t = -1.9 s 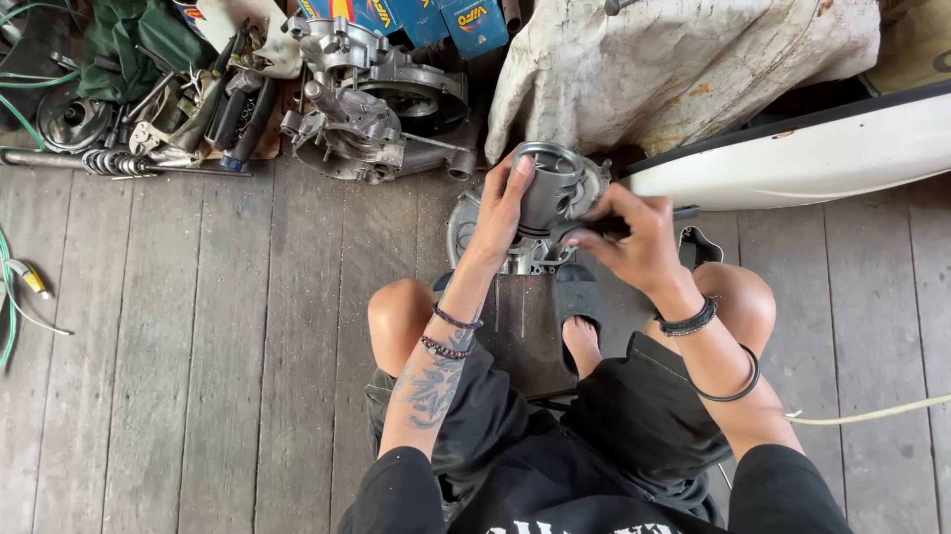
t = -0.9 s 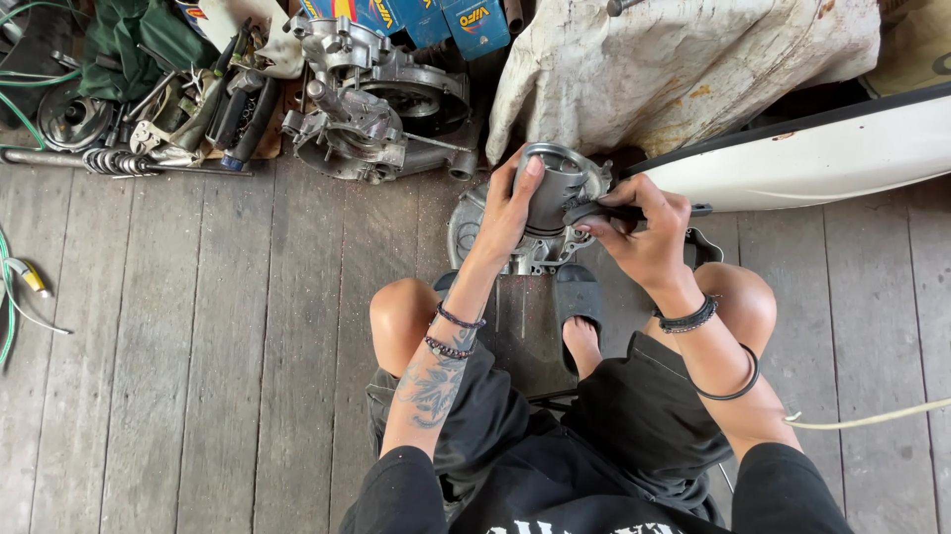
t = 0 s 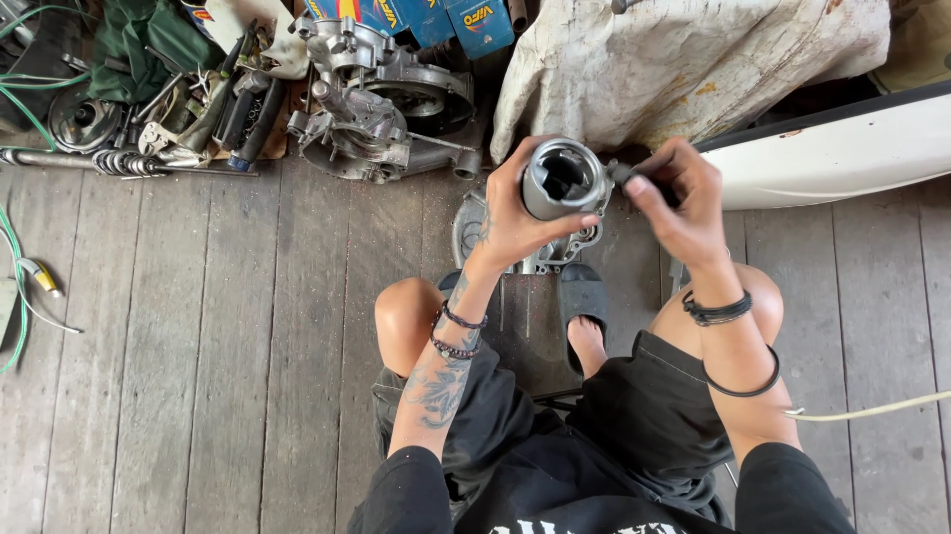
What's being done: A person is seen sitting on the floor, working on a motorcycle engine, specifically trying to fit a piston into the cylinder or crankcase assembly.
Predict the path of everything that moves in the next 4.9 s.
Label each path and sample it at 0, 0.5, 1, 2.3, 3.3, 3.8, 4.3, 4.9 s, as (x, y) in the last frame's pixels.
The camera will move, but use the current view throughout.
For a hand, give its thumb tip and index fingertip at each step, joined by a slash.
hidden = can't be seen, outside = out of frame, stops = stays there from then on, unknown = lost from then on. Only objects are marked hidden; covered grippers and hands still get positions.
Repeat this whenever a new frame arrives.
silver metal piston: (560, 181) (551, 174) (555, 177) (504, 168) (542, 180) stops
black-handled brush: (661, 190) (630, 198) (634, 199) (658, 175) (618, 215) (628, 202) stops
left hand: (604, 223)/(571, 143) (567, 172)/(575, 133) (557, 167)/(579, 144) (549, 164)/(508, 128) (539, 153)/(520, 154) (543, 153)/(524, 150) (545, 153)/(526, 148) (551, 151)/(528, 143)
right hand: (631, 176)/(637, 174) (599, 192)/(603, 183) (602, 194)/(606, 185) (645, 162)/(629, 173) (572, 216)/(576, 207) (585, 197)/(590, 192) (586, 192)/(593, 188) (580, 201)/(589, 196)

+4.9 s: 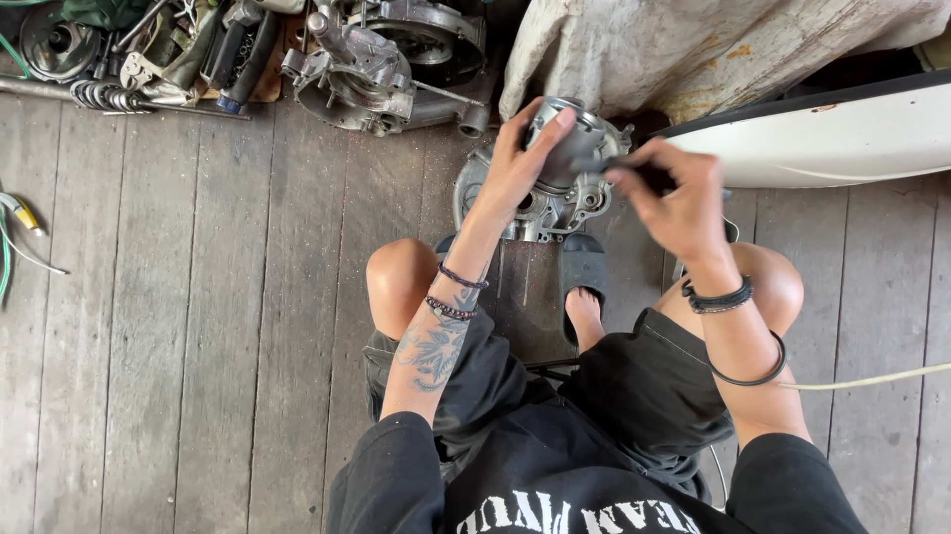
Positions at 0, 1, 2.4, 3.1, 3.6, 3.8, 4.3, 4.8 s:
silver metal piston: (565, 142) (562, 149) (574, 155) stops
black-handled brush: (654, 175) (638, 191) (669, 166) (670, 173) (656, 187) (663, 184) (671, 177) (656, 194)
left hand: (581, 113)/(552, 103) (572, 111)/(544, 109) (585, 127)/(576, 125) (580, 116)/(553, 121) (565, 114)/(576, 140) (565, 111)/(576, 134) (569, 116)/(576, 134) (577, 121)/(567, 126)
right hand: (606, 171)/(616, 166) (596, 191)/(604, 185) (634, 157)/(643, 157) (631, 166)/(638, 163) (610, 188)/(621, 180) (618, 180)/(628, 176) (626, 167)/(637, 164) (604, 193)/(614, 188)

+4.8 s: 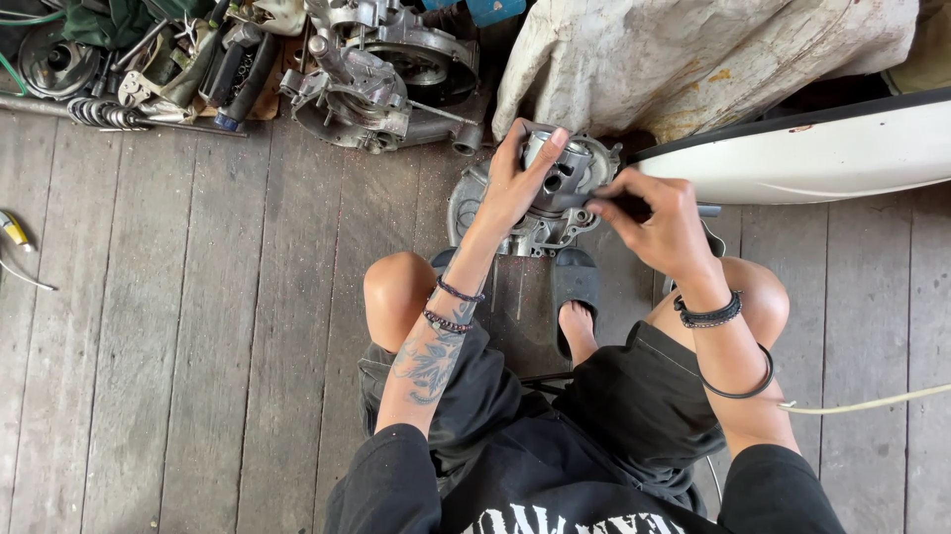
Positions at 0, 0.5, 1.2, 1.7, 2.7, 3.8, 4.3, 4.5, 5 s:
silver metal piston: (557, 172) (551, 171) (571, 179) (575, 178) (563, 172) (547, 172) (476, 195) (493, 191) (575, 189)
black-handled brush: (642, 205) (636, 202) (663, 174) (664, 173) (645, 193) (633, 191) (563, 216) (596, 178) (662, 200)
left hand: (566, 136)/(557, 141) (557, 131)/(555, 122) (589, 157)/(590, 126) (570, 149)/(586, 118) (580, 155)/(576, 124) (573, 129)/(546, 120) (450, 148)/(501, 147) (474, 143)/(517, 148) (592, 124)/(562, 132)
right hand: (593, 204)/(602, 199) (596, 203)/(605, 199) (627, 179)/(632, 169) (630, 182)/(636, 169) (606, 198)/(619, 189) (594, 192)/(606, 188) (533, 228)/(532, 216) (559, 182)/(564, 173) (626, 194)/(637, 193)

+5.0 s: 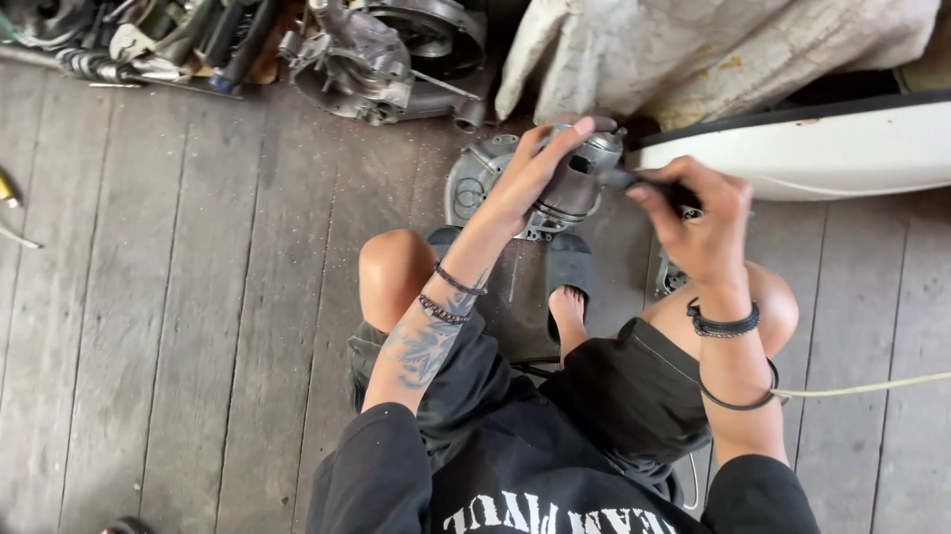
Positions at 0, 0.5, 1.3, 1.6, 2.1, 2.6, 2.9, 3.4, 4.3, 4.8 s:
silver metal piston: (581, 174) (563, 173) (569, 165) (567, 162) (565, 160) (565, 164) (563, 178) (555, 180) (577, 169) (575, 156)
black-handled brush: (670, 190) (647, 207) (633, 185) (645, 184) (658, 178) (663, 171) (665, 170) (657, 176) stops
left hand: (604, 105)/(571, 114) (562, 113)/(584, 123) (591, 144)/(582, 120) (590, 161)/(581, 114) (584, 148)/(583, 117) (578, 128)/(576, 125) (580, 105)/(589, 137) (545, 112)/(597, 137) (576, 136)/(592, 113) (580, 139)/(576, 129)
right hand: (633, 182)/(645, 182) (603, 208)/(615, 203) (593, 209)/(601, 190) (606, 203)/(620, 189) (608, 199)/(624, 186) (620, 178)/(638, 170) (625, 176)/(643, 162) (617, 183)/(631, 174) stops

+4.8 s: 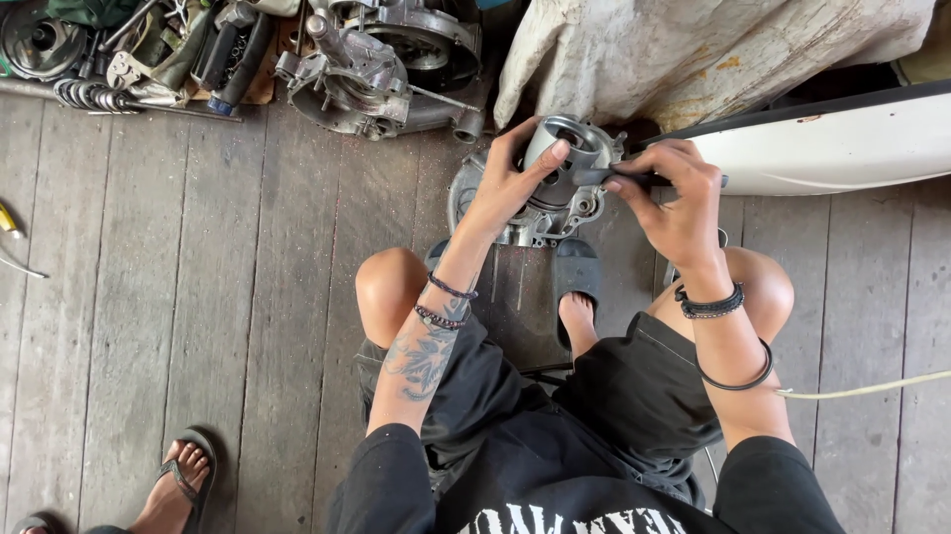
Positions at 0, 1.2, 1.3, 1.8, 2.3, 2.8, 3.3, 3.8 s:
silver metal piston: (560, 160) (555, 171) (556, 172) (555, 161) (541, 144) (539, 157) (544, 168) (540, 170)
black-handled brush: (649, 179) (648, 179) (653, 179) (642, 184) (632, 179) (640, 168) (632, 183) (633, 192)
left hand: (564, 143)/(560, 133) (552, 128)/(533, 123) (552, 130)/(534, 126) (544, 121)/(562, 107) (530, 119)/(526, 94) (559, 132)/(553, 124) (572, 152)/(565, 135) (569, 142)/(559, 126)
right hand: (606, 178)/(624, 174) (602, 181)/(623, 178) (609, 176)/(628, 171) (596, 188)/(612, 178) (590, 180)/(609, 173) (608, 177)/(616, 167) (592, 201)/(597, 189) (582, 209)/(597, 197)

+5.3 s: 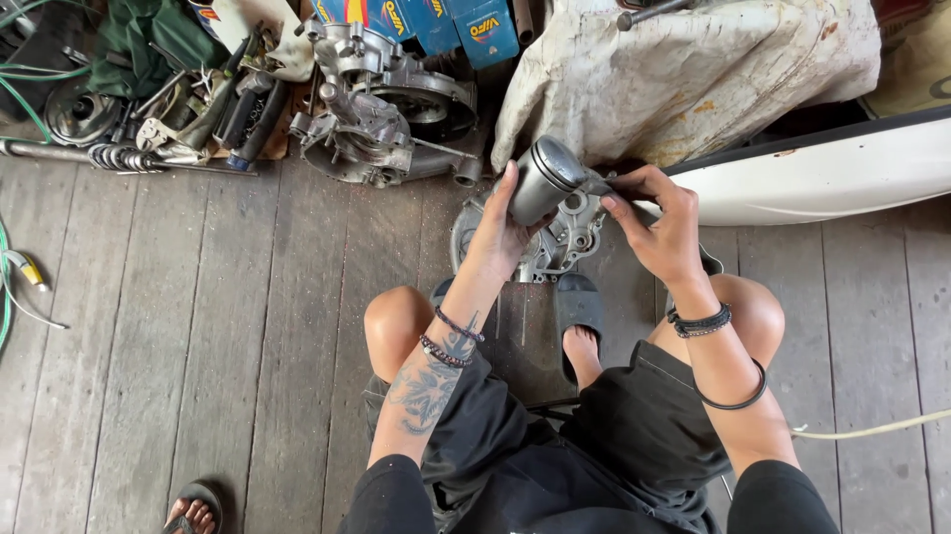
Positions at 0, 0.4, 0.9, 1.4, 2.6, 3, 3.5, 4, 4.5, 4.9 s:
silver metal piston: (542, 181) (551, 184) (550, 186) (549, 194) (535, 205) (558, 217) (558, 206) (553, 203) (555, 208) (559, 208)
black-handled brush: (636, 191) (638, 190) (647, 187) (644, 207) (650, 210) (660, 210) (645, 215) (641, 216) (642, 222) (636, 237)
left hand: (511, 164)/(533, 174) (523, 169)/(536, 168) (547, 189)/(523, 162) (568, 212)/(541, 159) (500, 179)/(533, 185) (569, 251)/(566, 185) (579, 234)/(560, 174) (568, 224)/(555, 175) stops
right hand: (604, 197)/(614, 185) (607, 199)/(615, 184) (616, 194)/(623, 182) (608, 205)/(620, 201) (610, 209)/(625, 206) (637, 189)/(635, 190) (617, 214)/(624, 217) (610, 213)/(617, 216) (608, 218)/(616, 221) (598, 231)/(608, 232)

